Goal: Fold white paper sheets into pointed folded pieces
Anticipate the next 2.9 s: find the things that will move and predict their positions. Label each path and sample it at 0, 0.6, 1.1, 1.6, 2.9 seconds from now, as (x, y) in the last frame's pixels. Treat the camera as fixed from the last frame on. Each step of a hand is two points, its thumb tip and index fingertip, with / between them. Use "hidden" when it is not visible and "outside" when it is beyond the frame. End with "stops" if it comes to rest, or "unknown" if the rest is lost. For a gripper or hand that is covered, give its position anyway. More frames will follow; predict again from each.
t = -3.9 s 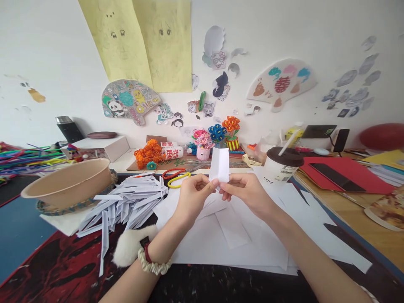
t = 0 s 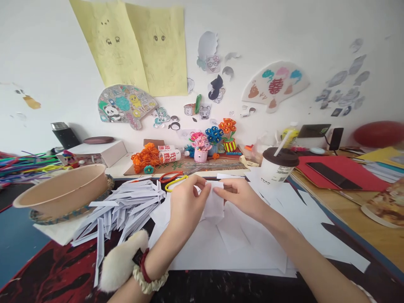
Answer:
folded white paper piece: (213, 200) (221, 198) (214, 203) (214, 205) (221, 200)
left hand: (209, 185)/(207, 189) (214, 188)/(218, 185) (212, 184)/(214, 187) (210, 185)/(212, 187) (218, 187)/(216, 193)
right hand: (213, 188)/(227, 198) (218, 179)/(219, 191) (217, 183)/(215, 190) (218, 185)/(218, 192) (215, 189)/(214, 194)

